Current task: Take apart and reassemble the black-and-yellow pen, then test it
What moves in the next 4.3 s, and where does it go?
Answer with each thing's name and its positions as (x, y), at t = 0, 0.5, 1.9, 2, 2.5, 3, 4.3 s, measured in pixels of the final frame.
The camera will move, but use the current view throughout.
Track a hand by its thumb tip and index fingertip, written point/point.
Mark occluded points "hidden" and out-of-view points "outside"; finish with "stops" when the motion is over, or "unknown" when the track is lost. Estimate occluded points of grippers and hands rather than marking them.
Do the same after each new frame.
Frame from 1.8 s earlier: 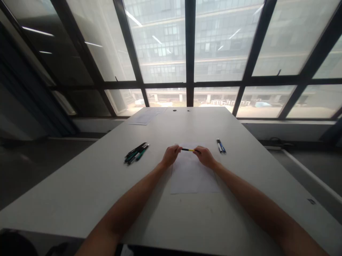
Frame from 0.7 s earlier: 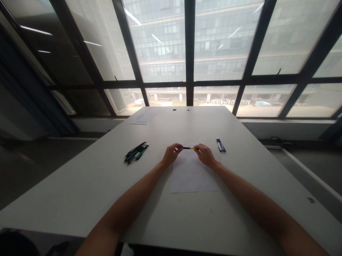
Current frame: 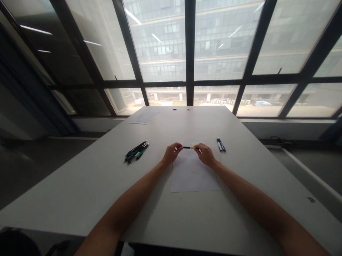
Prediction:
black-and-yellow pen: (191, 148) (192, 147) (195, 146) (195, 146) (194, 147) (198, 144) (194, 147)
right hand: (195, 149)/(193, 149) (196, 149)/(194, 149) (199, 148)/(197, 147) (199, 148)/(197, 147) (199, 148)/(196, 147) (203, 146)/(200, 144) (200, 148)/(196, 147)

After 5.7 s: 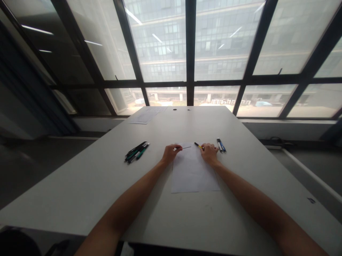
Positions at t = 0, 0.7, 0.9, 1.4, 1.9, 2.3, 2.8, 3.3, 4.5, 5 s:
thin ink refill: (185, 148) (187, 149) (187, 151) (190, 147) (194, 145) stops
right hand: (202, 148)/(201, 147) (194, 148)/(192, 146) (191, 153)/(189, 151) (196, 149)/(195, 151) stops

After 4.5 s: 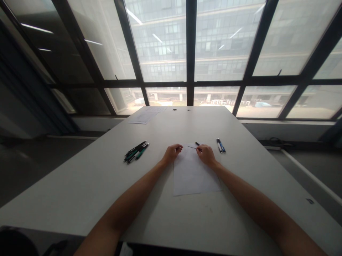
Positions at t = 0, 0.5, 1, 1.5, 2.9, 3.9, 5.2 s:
left hand: (181, 149)/(183, 149) (183, 150)/(185, 150) (181, 148)/(181, 148) (178, 144)/(177, 144) (184, 150)/(184, 148) stops

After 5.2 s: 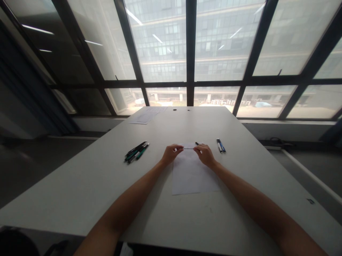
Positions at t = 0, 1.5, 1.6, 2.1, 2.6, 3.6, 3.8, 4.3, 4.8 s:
black-and-yellow pen: (198, 144) (200, 146) (200, 146) (201, 141) (202, 138) (201, 141) (200, 143) (200, 143) (196, 146)
thin ink refill: (189, 149) (185, 143) (184, 143) (184, 142) (184, 141) (184, 141) (184, 142) (185, 143) (185, 147)
right hand: (194, 149)/(193, 151) (200, 148)/(202, 147) (202, 148)/(202, 148) (205, 144)/(204, 144) (204, 142)/(205, 136) (202, 142)/(200, 141) (201, 143)/(199, 143) (202, 144)/(200, 144) (198, 147)/(195, 148)

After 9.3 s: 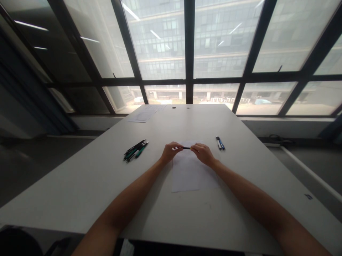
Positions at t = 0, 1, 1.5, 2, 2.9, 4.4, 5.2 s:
right hand: (192, 149)/(191, 151) (192, 150)/(192, 151) (192, 148)/(192, 150) (192, 148)/(192, 150) (192, 148)/(192, 150) (192, 149)/(192, 151) (192, 147)/(192, 144)

